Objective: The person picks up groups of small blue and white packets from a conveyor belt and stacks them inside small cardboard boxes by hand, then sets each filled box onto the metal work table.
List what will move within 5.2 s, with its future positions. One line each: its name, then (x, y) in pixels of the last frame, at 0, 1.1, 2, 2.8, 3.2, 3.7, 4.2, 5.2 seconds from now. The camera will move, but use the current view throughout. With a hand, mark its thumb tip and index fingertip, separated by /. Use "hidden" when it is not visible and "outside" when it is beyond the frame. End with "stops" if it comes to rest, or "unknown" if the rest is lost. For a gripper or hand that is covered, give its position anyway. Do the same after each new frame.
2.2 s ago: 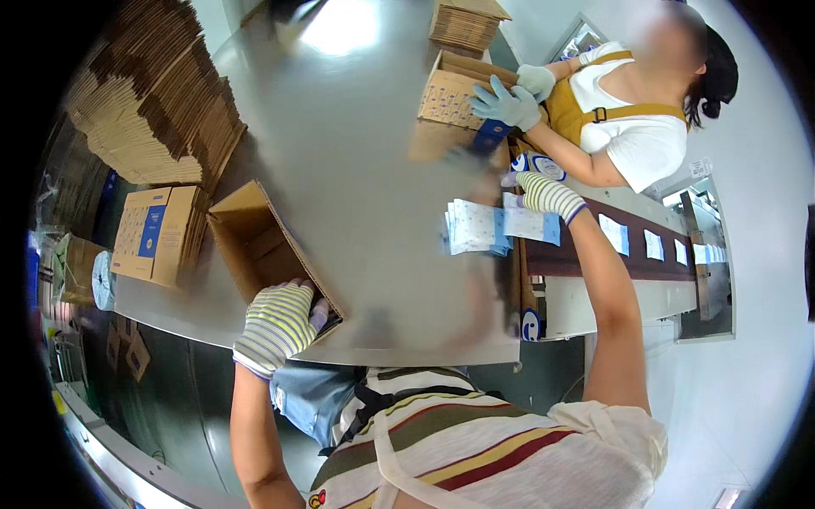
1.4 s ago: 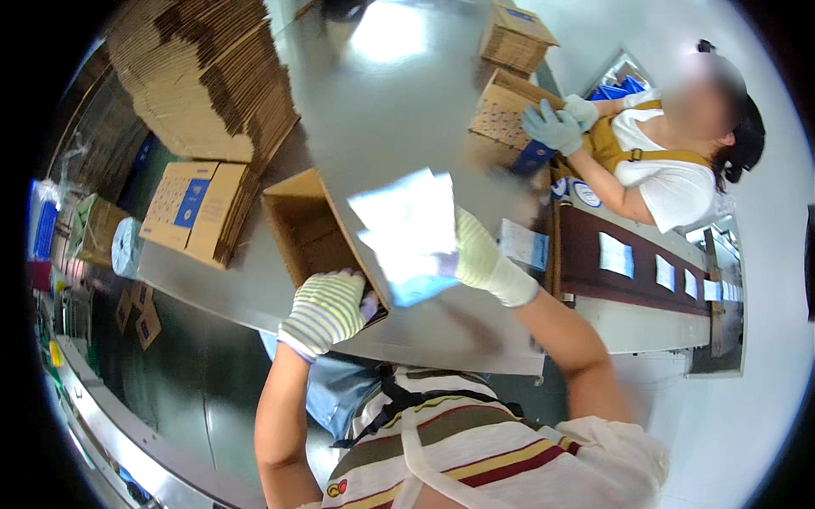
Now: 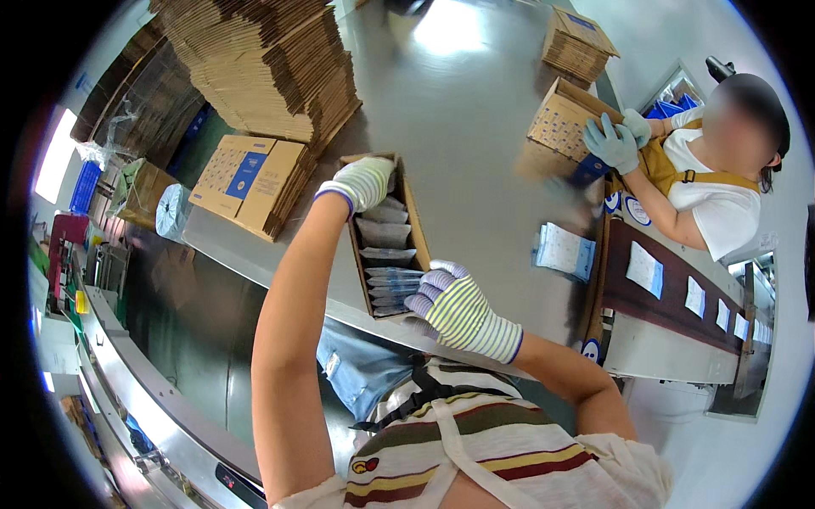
small cardboard box with blue label: (387, 237) (385, 243) (373, 267) (359, 252) (432, 68) outside stops
small cardboard box with blue label: (246, 176) (246, 176) (246, 176) (246, 176) (246, 176) (249, 190) (364, 214) (378, 270)
bunch of blue and white packets: (563, 251) (563, 251) (362, 168) (388, 209) (442, 53) hidden hidden hidden
left hand: (376, 185)/(380, 182) (393, 270)/(381, 245) (404, 270)/(393, 239) (402, 260)/(409, 250) (297, 228)/(286, 200) (273, 249)/(269, 230) (274, 305)/(266, 292) (361, 258)/(347, 269)
right hand: (411, 322)/(413, 301) (580, 243)/(573, 221) (352, 197)/(340, 164) (392, 356)/(380, 332) (410, 135)/(411, 104) (412, 289)/(408, 259) (485, 173)/(485, 153) (426, 249)/(416, 235)

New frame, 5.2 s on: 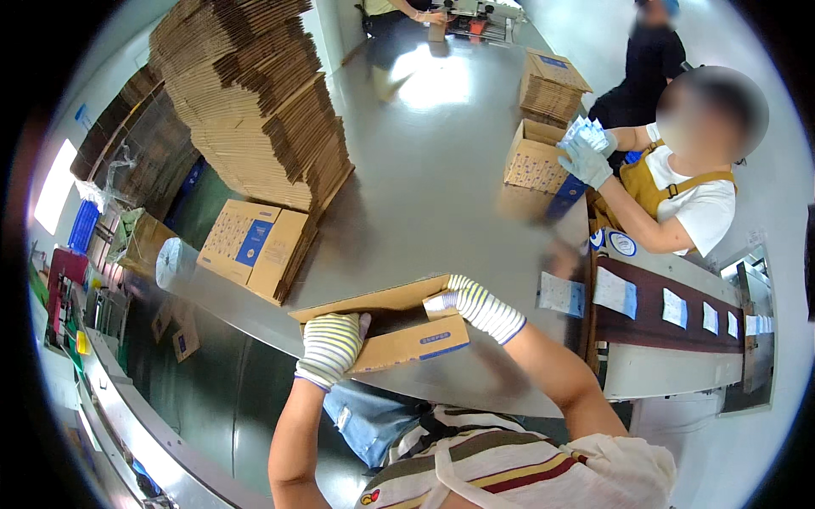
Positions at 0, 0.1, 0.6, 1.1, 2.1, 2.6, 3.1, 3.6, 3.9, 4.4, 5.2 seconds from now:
small cardboard box with blue label: (382, 326) (390, 323) (382, 290) (414, 316) (400, 285) (394, 281) (399, 280) (402, 282) (406, 282) stops
left hand: (365, 316)/(353, 326) (376, 323)/(366, 318) (362, 324)/(340, 300) (394, 373)/(405, 347) (406, 362)/(398, 358) (420, 360)/(412, 352) stops
right hand: (424, 303)/(414, 291) (429, 299)/(419, 287) (450, 284)/(465, 243) (354, 361)/(365, 334) (406, 312)/(410, 310) stops

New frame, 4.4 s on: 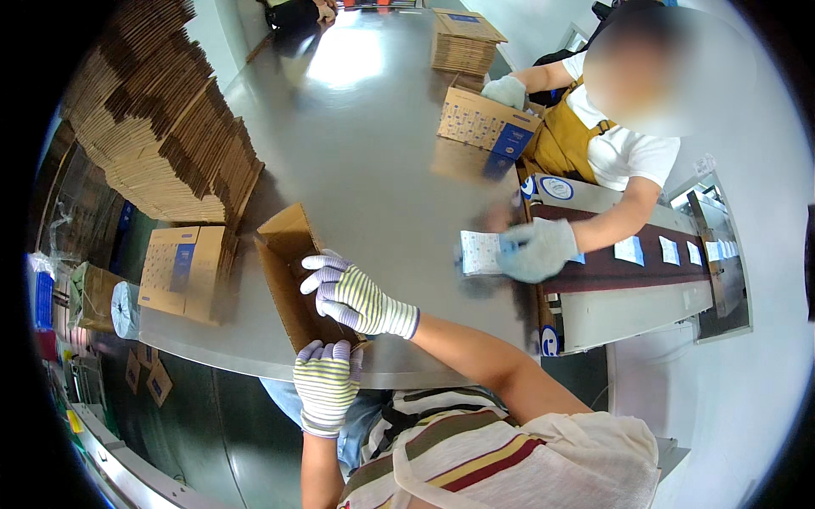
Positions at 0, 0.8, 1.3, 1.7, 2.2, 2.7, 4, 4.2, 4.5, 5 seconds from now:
small cardboard box with blue label: (304, 281) (306, 280) (306, 279) (306, 280) (306, 280) (307, 278) (296, 307) (294, 306) (295, 303) (291, 296)
bunch of blue and white packets: hidden hidden hidden (497, 253) (497, 253) (497, 253) (497, 253) (488, 272) (447, 326) (282, 331)
right hand: (325, 311)/(325, 308) (324, 309)/(326, 308) (325, 308)/(327, 308) (325, 308)/(328, 310) (325, 309)/(328, 309) (324, 305)/(327, 307) (508, 232)/(493, 215) (494, 269)/(490, 245) (467, 330)/(462, 296) (309, 333)/(284, 297)

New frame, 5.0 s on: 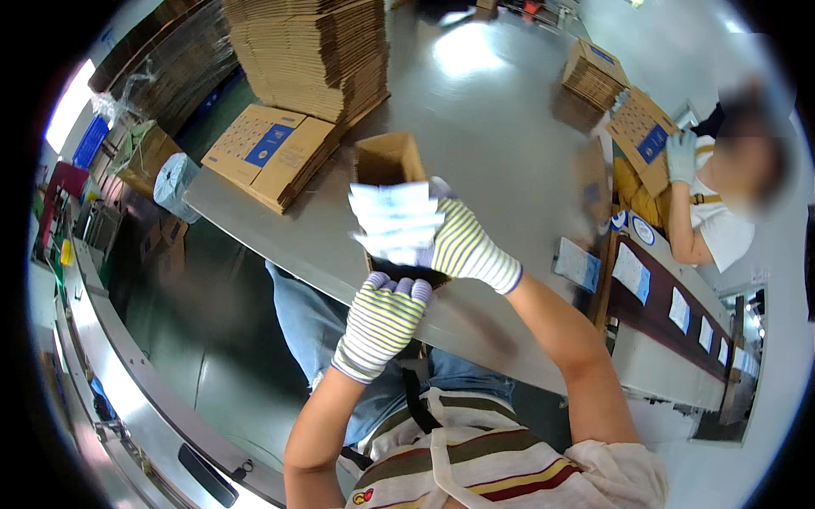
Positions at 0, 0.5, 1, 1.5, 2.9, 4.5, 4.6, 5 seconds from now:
small cardboard box with blue label: (396, 206) (394, 217) (454, 205) (490, 201) (383, 216) (428, 222) (431, 222) (436, 220)
bunch of blue and white packets: (396, 221) (400, 258) (410, 285) hidden hidden hidden hidden hidden
bunch of blue and white packets: (577, 265) (577, 265) (577, 265) (577, 265) (389, 162) hidden hidden hidden
left hand: (426, 296)/(414, 294) (393, 213)/(392, 211) (425, 279)/(419, 266) (425, 275)/(407, 265) (423, 278)/(405, 265) (372, 254)/(375, 231) stops
right hand: (399, 249)/(390, 203) (421, 300)/(416, 217) (417, 300)/(424, 224) (606, 247)/(612, 229) (381, 213)/(369, 160) (619, 260)/(618, 247) (634, 265)/(634, 251) (613, 260)/(610, 243)

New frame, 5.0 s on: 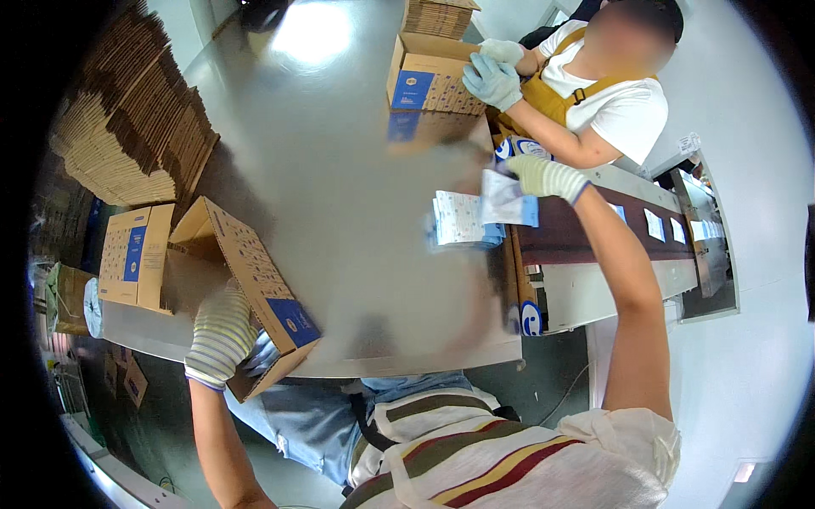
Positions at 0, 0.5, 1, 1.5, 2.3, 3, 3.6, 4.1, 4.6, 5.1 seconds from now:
small cardboard box with blue label: (244, 295) (215, 302) (211, 321) (221, 298) outside stops
small cardboard box with blue label: (134, 255) (134, 255) (134, 255) (134, 255) (141, 261) (254, 286) (266, 273) (269, 281) (295, 265) (281, 289)
bunch of blue and white packets: (466, 219) (419, 299) (185, 248) (202, 269) hidden hidden hidden hidden hidden hidden
left hand: (252, 318)/(248, 293) (262, 315)/(253, 297) (281, 299)/(266, 283) (288, 291)/(283, 277) (177, 303)/(160, 288) (177, 342)/(166, 328) (208, 306)/(209, 308) (276, 323)/(247, 280) (307, 342)/(296, 308) (294, 393)/(289, 376)
right hand: (512, 198)/(502, 181) (438, 311)/(427, 265) (207, 272)/(197, 201) (247, 315)/(229, 266) (269, 284)/(250, 251) (329, 160)/(335, 152) (297, 235)/(287, 209) (288, 230)/(294, 204) (219, 321)/(227, 263) (263, 354)/(272, 325)

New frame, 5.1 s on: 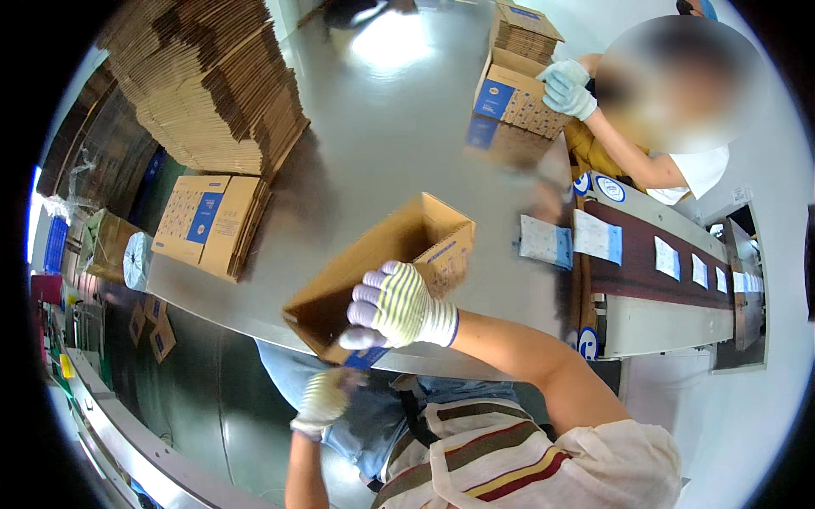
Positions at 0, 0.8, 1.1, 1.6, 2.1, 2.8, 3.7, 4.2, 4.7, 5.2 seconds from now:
small cardboard box with blue label: (382, 280) (355, 253) (355, 257) (344, 261) (342, 261) (342, 261) (350, 260) stops
left hand: (352, 382)/(349, 364) (331, 339)/(337, 337) stops
right hand: (345, 339)/(362, 313) (367, 283)/(372, 284) stops

